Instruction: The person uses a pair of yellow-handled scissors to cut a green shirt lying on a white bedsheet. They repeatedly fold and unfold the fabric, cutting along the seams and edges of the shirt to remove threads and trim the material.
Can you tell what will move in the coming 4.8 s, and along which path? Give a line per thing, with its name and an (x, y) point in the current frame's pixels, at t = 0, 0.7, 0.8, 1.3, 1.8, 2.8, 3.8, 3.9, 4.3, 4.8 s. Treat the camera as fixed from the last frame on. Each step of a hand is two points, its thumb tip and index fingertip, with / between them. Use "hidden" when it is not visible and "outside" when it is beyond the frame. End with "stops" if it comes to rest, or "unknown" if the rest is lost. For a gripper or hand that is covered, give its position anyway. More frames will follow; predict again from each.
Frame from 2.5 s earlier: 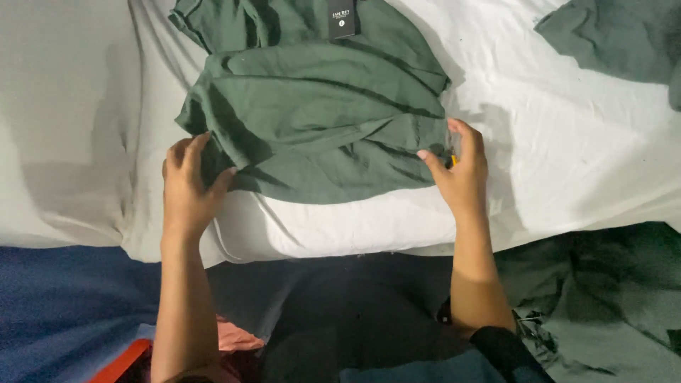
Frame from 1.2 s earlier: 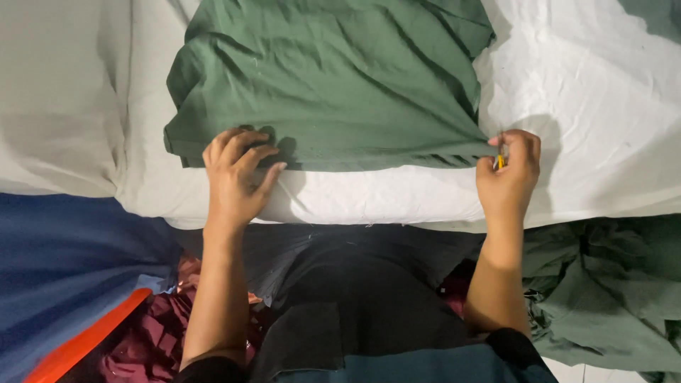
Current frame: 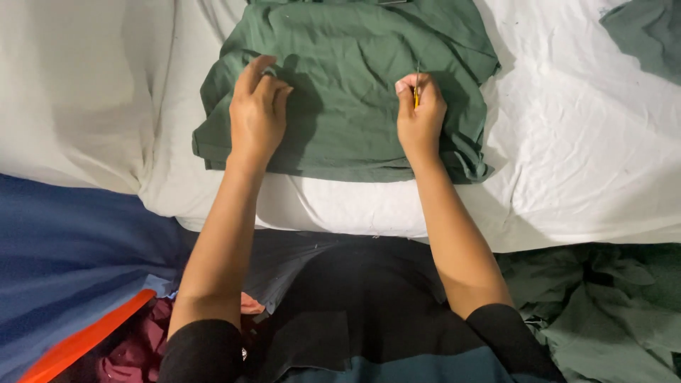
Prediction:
green shirt with black tag: (346, 83) (346, 83) (346, 83) (350, 91) (354, 92) (350, 104) (345, 111) stops
yellow-handled scissors: (416, 91) (424, 109) (410, 147) (472, 183) (482, 186) (494, 196) (462, 217) (474, 213) (467, 202) (321, 190)
left hand: (281, 86)/(279, 92) (286, 176)/(285, 178) (313, 217)/(307, 218) (318, 217)/(313, 212) (279, 154)/(285, 148) (263, 164)/(269, 145) (333, 180)/(341, 176) (329, 177)/(332, 175) (304, 175)/(301, 187) (312, 182)/(309, 189)
right hand: (403, 84)/(402, 89) (405, 100)/(401, 111) (388, 142)/(382, 152) (450, 169)/(456, 159) (478, 164)/(470, 161) (471, 185)/(483, 180) (454, 201)/(448, 196) (469, 197)/(462, 193) (459, 182)/(451, 176) (315, 174)/(310, 178)

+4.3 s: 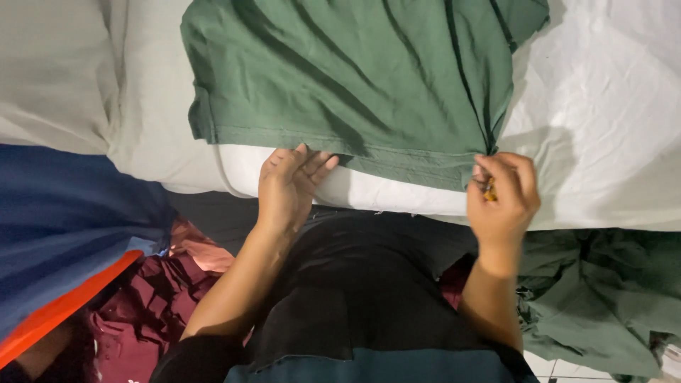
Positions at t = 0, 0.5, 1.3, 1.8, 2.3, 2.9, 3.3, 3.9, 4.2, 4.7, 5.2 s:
green shirt with black tag: (356, 74) (356, 74) (360, 71) (367, 69) (370, 67) (364, 62) (366, 69) (381, 65) stops
yellow-handled scissors: (487, 190) (322, 169) (332, 163) (328, 158) (352, 172) (350, 169) (311, 171) (322, 158) (316, 147) (305, 157) (302, 130)
left hand: (302, 147)/(298, 161) (310, 155)/(307, 164) (312, 160)/(312, 141) (313, 157)/(317, 139) (302, 162)/(305, 143) (223, 143)/(205, 132) (218, 145)/(201, 133) (295, 141)/(284, 122) (276, 168)/(275, 150) (236, 157)/(228, 125) (228, 88)/(229, 89)
right hand: (480, 165)/(473, 159) (315, 150)/(309, 155) (319, 148)/(311, 151) (307, 141)/(305, 146) (341, 156)/(338, 151) (337, 156)/(336, 155) (317, 159)/(309, 161) (292, 159)/(297, 138) (299, 135)/(300, 136) (294, 150)/(287, 144) (302, 145)/(293, 132)

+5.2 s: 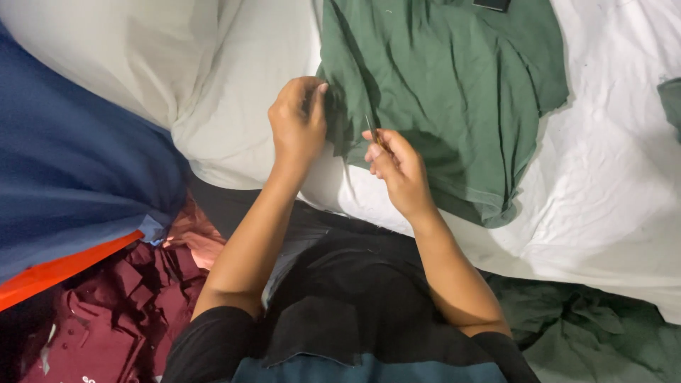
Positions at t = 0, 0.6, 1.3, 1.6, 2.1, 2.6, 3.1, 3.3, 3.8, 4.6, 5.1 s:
yellow-handled scissors: (375, 134) (344, 118) (356, 119) (358, 123) (344, 126) (340, 121) (416, 146) (454, 157) (454, 176) (501, 209) (506, 207)
left hand: (323, 86)/(323, 87) (318, 96)/(322, 100) (313, 85)/(311, 86) (320, 86)/(314, 83) (311, 104)/(303, 102) (311, 109)/(304, 104) (336, 180)/(324, 185) (322, 181)/(318, 175) (306, 95)/(300, 98) (288, 87)/(285, 89) (348, 152)/(360, 130)
right hand: (373, 146)/(364, 135) (343, 103)/(330, 115) (356, 105)/(339, 114) (358, 109)/(341, 116) (342, 114)/(332, 125) (336, 107)/(328, 120) (421, 129)/(401, 126) (428, 159)/(434, 145) (433, 162)/(439, 159) (484, 187)/(492, 187) (492, 194)/(502, 195)

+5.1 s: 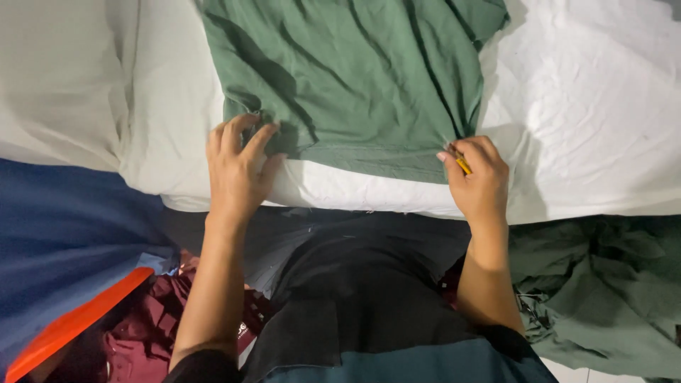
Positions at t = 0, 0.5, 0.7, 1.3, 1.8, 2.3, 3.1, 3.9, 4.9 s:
green shirt with black tag: (351, 77) (349, 72) (347, 74) (342, 67) (341, 62) (339, 42) (339, 48) (341, 59) (330, 86)
yellow-handled scissors: (460, 161) (511, 75) (453, 150) (437, 165) (426, 175) (498, 95) (528, 105) (452, 72) (464, 156)
left hand: (275, 152)/(272, 128) (178, 54)/(160, 37) (215, 107)/(190, 89) (209, 125)/(202, 120) (205, 128)/(198, 87) (183, 62)/(192, 83) (172, 81)/(173, 120) (241, 95)/(227, 62) (365, 171)/(382, 144)
right hand: (441, 151)/(452, 149) (490, 70)/(505, 64) (430, 129)/(440, 131) (369, 185)/(376, 190) (418, 165)/(414, 161) (474, 90)/(474, 95) (496, 100)/(498, 107) (435, 79)/(457, 70) (441, 153)/(450, 148)

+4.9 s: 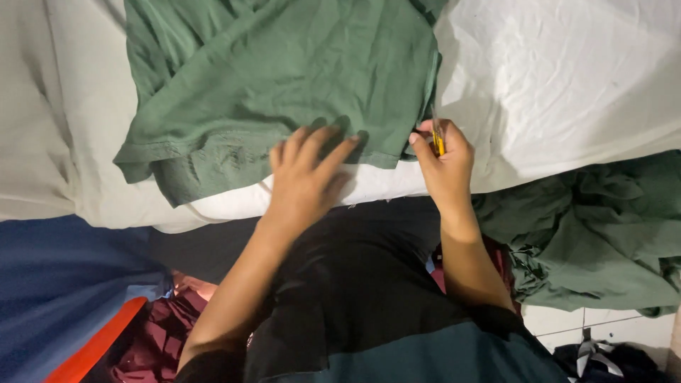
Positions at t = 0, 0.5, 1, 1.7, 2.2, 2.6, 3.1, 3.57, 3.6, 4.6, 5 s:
green shirt with black tag: (285, 83) (280, 82) (281, 84) (275, 82) (272, 82) (267, 82) stops
yellow-handled scissors: (437, 136) (421, 159) (410, 149) (388, 130) (391, 132) (390, 148) (395, 139) (378, 143) stops
left hand: (338, 170)/(349, 141) (279, 129)/(280, 121) (329, 152)/(311, 155) (297, 114)/(281, 101) (317, 142)/(297, 101) (359, 149)/(353, 119) (355, 134)/(353, 122) (351, 131)/(353, 126) stops
right hand: (414, 136)/(422, 129) (397, 156)/(399, 150) (392, 140)/(388, 139) (367, 126)/(371, 121) (368, 126)/(371, 125) (360, 135)/(365, 130) (395, 143)/(389, 118) (381, 154)/(380, 134) stops

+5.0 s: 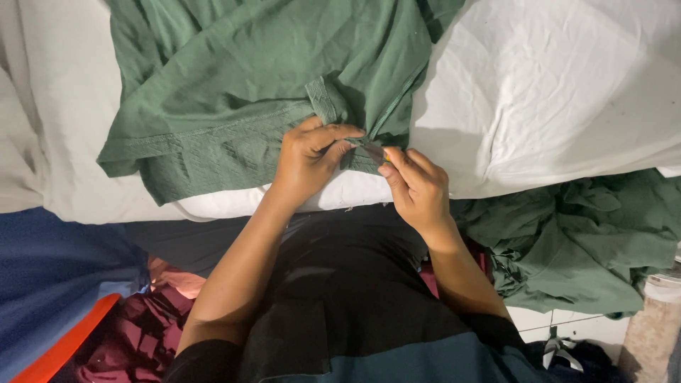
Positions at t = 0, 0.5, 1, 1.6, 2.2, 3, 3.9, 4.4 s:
green shirt with black tag: (268, 83) (269, 84) (269, 83) (272, 74) (279, 70) (308, 66) (289, 84) (291, 92)
yellow-handled scissors: (381, 153) (381, 154) (384, 154) (374, 127) (438, 121) (504, 145) (404, 112) (454, 127)
left hand: (355, 140)/(360, 135) (354, 141)/(360, 135) (359, 138)/(360, 128) (359, 149)/(356, 128) (336, 132)/(347, 130) (295, 177)/(287, 129) (159, 142)/(154, 144) (126, 135)/(121, 141)
right hand: (385, 165)/(385, 146) (386, 164)/(385, 146) (390, 162)/(388, 146) (357, 123)/(362, 122) (431, 101)/(418, 112) (481, 136)/(486, 142) (384, 118)/(396, 115) (420, 133)/(418, 117)

